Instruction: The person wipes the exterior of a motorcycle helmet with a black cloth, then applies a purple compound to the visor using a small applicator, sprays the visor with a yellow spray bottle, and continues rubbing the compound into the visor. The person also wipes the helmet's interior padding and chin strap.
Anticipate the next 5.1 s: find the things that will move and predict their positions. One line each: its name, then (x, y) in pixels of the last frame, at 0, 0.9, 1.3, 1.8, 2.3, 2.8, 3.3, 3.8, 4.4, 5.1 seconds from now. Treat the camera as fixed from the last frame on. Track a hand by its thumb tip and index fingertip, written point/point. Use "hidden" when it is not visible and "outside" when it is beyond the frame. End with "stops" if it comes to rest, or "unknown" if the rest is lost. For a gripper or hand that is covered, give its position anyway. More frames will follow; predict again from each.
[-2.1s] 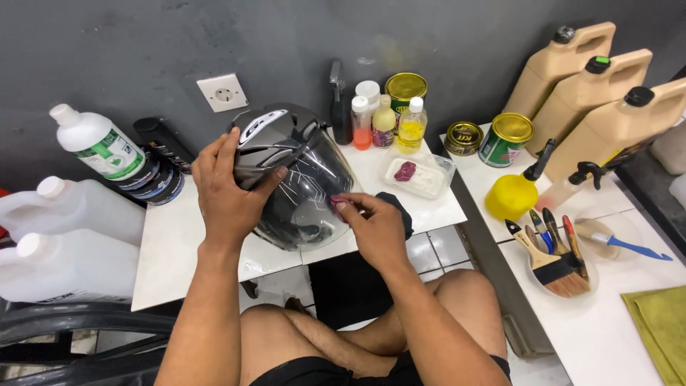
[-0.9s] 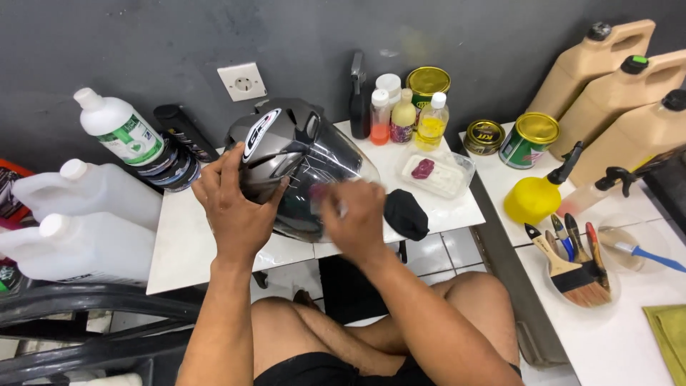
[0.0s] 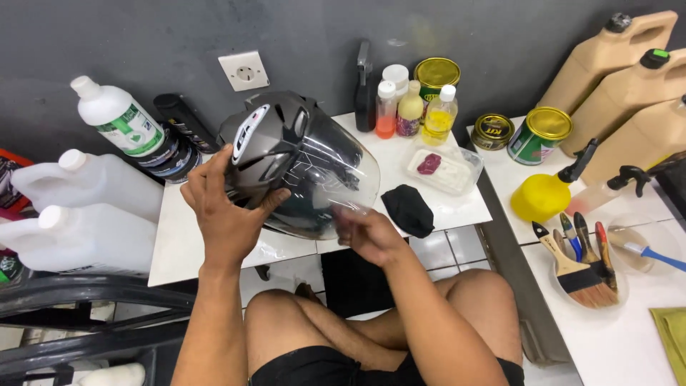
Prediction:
gray motorcycle helmet with clear visor: (297, 164) (297, 175) (295, 171) (301, 175) (302, 179) (297, 177) (302, 174) (307, 172) (300, 166) (300, 154)
black cloth: (408, 210) (408, 210) (408, 210) (408, 210) (408, 210) (408, 210) (408, 210) (401, 204) (352, 147) (293, 217)
small purple clay applicator: (341, 214) (344, 183) (315, 217) (338, 215) (366, 186) (376, 207) (446, 164) (449, 174) stops
left hand: (288, 194)/(230, 148) (291, 209)/(240, 158) (283, 204)/(231, 153) (287, 205)/(242, 153) (284, 210)/(242, 156) (272, 210)/(228, 158) (281, 209)/(235, 156) (289, 189)/(250, 142) (289, 173)/(254, 135) (288, 158)/(242, 121)
right hand: (341, 208)/(347, 213) (324, 166)/(324, 168) (323, 201)/(323, 201) (345, 208)/(345, 206) (368, 190)/(366, 186) (370, 219)/(366, 221) (450, 173)/(450, 168) (396, 220)/(402, 198) (363, 142)/(358, 128) (309, 241)/(279, 228)

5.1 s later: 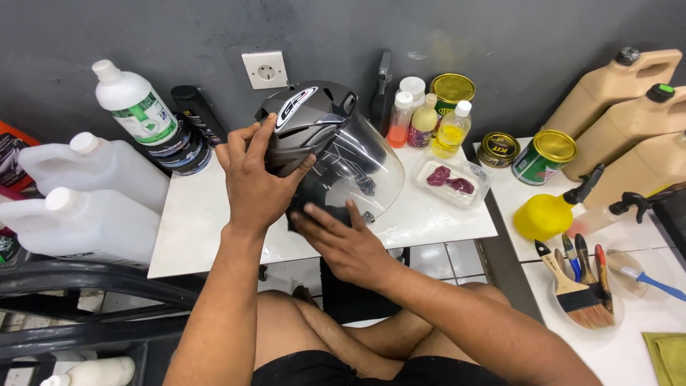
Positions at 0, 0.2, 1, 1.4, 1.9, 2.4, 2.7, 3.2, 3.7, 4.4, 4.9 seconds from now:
gray motorcycle helmet with clear visor: (327, 153) (332, 151) (328, 153) (326, 154) (341, 165) (318, 180) (296, 192) (333, 183) (317, 193) (320, 191) (325, 189)
black cloth: (316, 214) (333, 219) (371, 147) (371, 139) (408, 216) (400, 194) (332, 195) (330, 232) (367, 275) (403, 217) (371, 271)
left hand: (315, 155)/(273, 116) (321, 155)/(279, 115) (318, 158)/(283, 117) (314, 165)/(280, 123) (337, 174)/(313, 132) (326, 232)/(255, 205) (301, 262)/(248, 251) (292, 292)/(331, 253) (349, 262)/(359, 264) (369, 274)/(377, 280) (337, 253)/(361, 252)
right hand: (326, 240)/(296, 225) (345, 241)/(314, 226) (374, 168)/(362, 144) (373, 153)/(354, 137) (406, 195)/(411, 189) (364, 174)/(369, 155) (303, 205)/(302, 185) (333, 244)/(326, 231) (377, 289)/(354, 276) (387, 252)/(388, 229) (362, 279)/(352, 278)

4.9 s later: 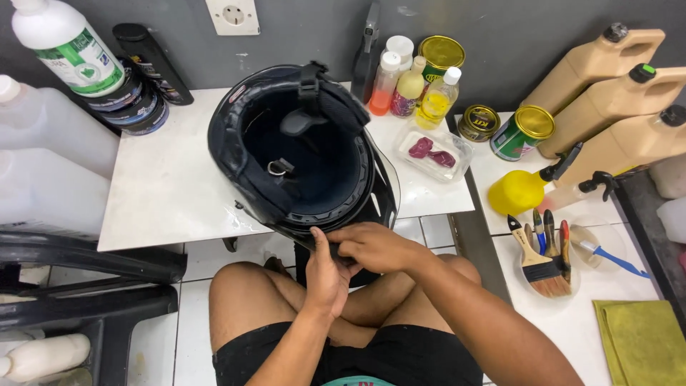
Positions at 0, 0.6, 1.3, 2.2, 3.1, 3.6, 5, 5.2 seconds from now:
gray motorcycle helmet with clear visor: (300, 155) (303, 152) (304, 152) (299, 144) (312, 154) (319, 177) (327, 158) (331, 166)
black cloth: (348, 244) (372, 223) (360, 232) (334, 216) (369, 231) (360, 269) (353, 272) (383, 291)
left hand: (312, 225)/(337, 224) (309, 228)/(339, 226) (352, 250)/(337, 220) (334, 237)/(330, 223) (261, 164)/(257, 178) (355, 243)/(318, 234) (351, 222)/(307, 222) (353, 229)/(309, 227)
right hand: (339, 252)/(328, 251) (342, 278)/(346, 237) (374, 255)/(355, 237) (322, 249)/(332, 234) (354, 256)/(353, 234) (374, 279)/(358, 257) (354, 251)/(349, 254) (380, 264)/(387, 280)

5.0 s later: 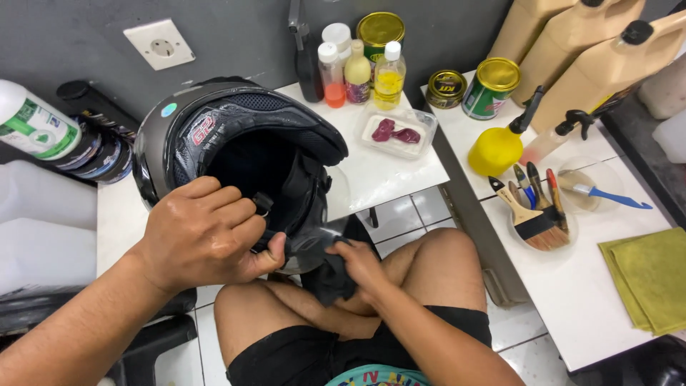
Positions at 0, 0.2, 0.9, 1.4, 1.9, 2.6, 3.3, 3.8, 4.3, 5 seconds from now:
gray motorcycle helmet with clear visor: (244, 172) (252, 179) (251, 190) (252, 179) (247, 177) (239, 199) (196, 232) (242, 230) (258, 206) (264, 149)
black cloth: (334, 270) (360, 285) (324, 260) (324, 250) (325, 233) (340, 260) (336, 337) (342, 311) (343, 266) (333, 237)
left hand: (286, 229)/(239, 240) (288, 235)/(243, 244) (313, 262)/(271, 263) (311, 245)/(263, 251) (305, 244)/(257, 253) (277, 203)/(220, 230) (283, 80)/(214, 105) (313, 137)/(262, 135) (320, 170)/(313, 121) (247, 227)/(259, 212)
right hand: (332, 249)/(327, 253) (354, 257)/(363, 272) (330, 269)/(328, 263) (339, 260)/(323, 252) (351, 248)/(337, 218) (318, 320)/(332, 296) (286, 347)/(279, 332) (303, 290)/(285, 274) (332, 216)/(319, 218) (332, 178)/(316, 183)

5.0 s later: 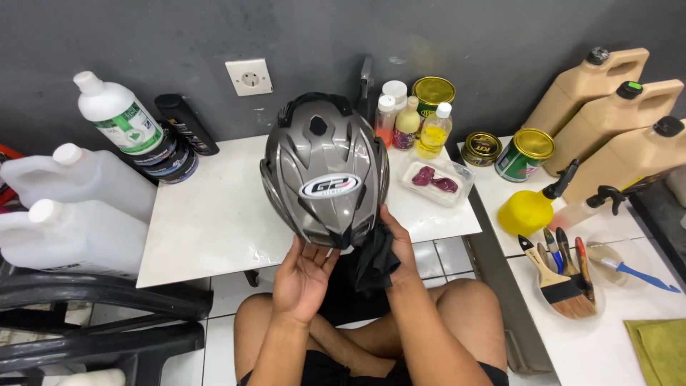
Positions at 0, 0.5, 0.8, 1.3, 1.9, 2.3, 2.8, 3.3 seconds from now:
gray motorcycle helmet with clear visor: (325, 172) (322, 157) (317, 159) (324, 160) stops
black cloth: (372, 261) (414, 194) (307, 158) (345, 229) (326, 216) (375, 224) (347, 227) (381, 216)
left hand: (297, 237)/(309, 226) (297, 218)/(302, 213) (301, 234)/(307, 231) (302, 235)/(308, 235) (306, 232)/(313, 230) (309, 236)/(316, 237) (312, 226)/(317, 229) (314, 232)/(317, 233)
right hand: (380, 207)/(364, 209) (425, 191)/(427, 169) (326, 181)/(301, 157) (354, 241)/(344, 228) (333, 226)/(333, 209) (417, 215)/(384, 206) (395, 202)/(341, 204) (355, 234)/(360, 208)

